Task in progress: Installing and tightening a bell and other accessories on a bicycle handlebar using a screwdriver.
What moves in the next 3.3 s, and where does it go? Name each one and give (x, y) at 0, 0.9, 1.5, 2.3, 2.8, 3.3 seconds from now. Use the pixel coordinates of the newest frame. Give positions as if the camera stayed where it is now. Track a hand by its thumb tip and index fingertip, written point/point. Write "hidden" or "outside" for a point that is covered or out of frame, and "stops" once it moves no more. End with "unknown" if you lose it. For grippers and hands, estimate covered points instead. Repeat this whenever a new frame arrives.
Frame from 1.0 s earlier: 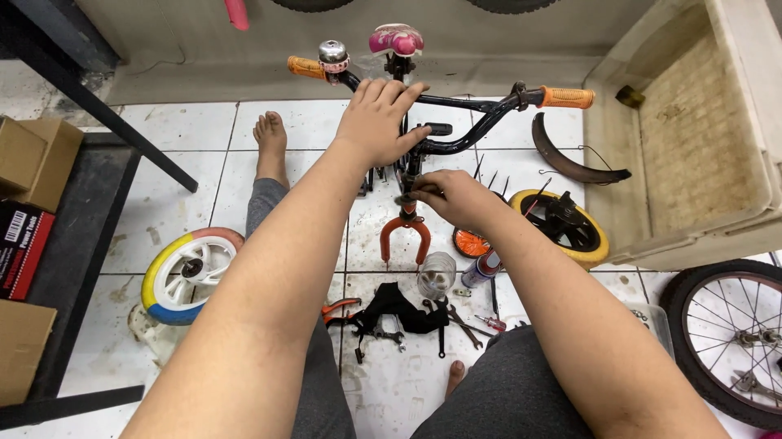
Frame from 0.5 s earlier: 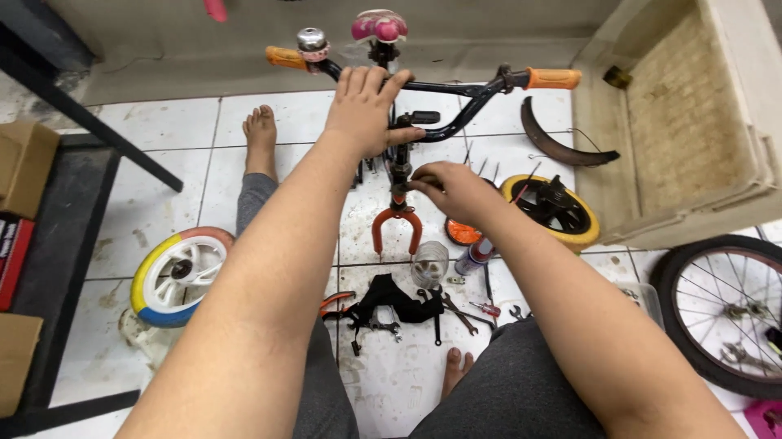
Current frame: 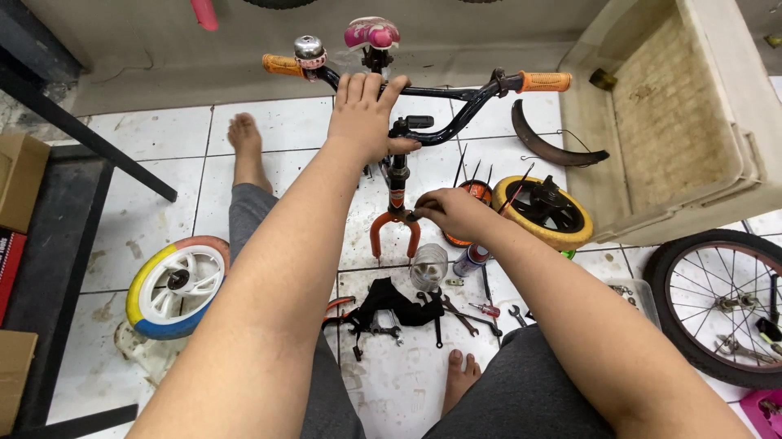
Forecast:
small paintbrush: (419, 212) (411, 209) (414, 202) (423, 195) (437, 192) (432, 210)
right hand: (422, 213)/(419, 213) (413, 209)/(409, 207) (413, 205)/(412, 203) (430, 189)/(431, 189) (445, 186)/(446, 186) (446, 204)/(447, 201)

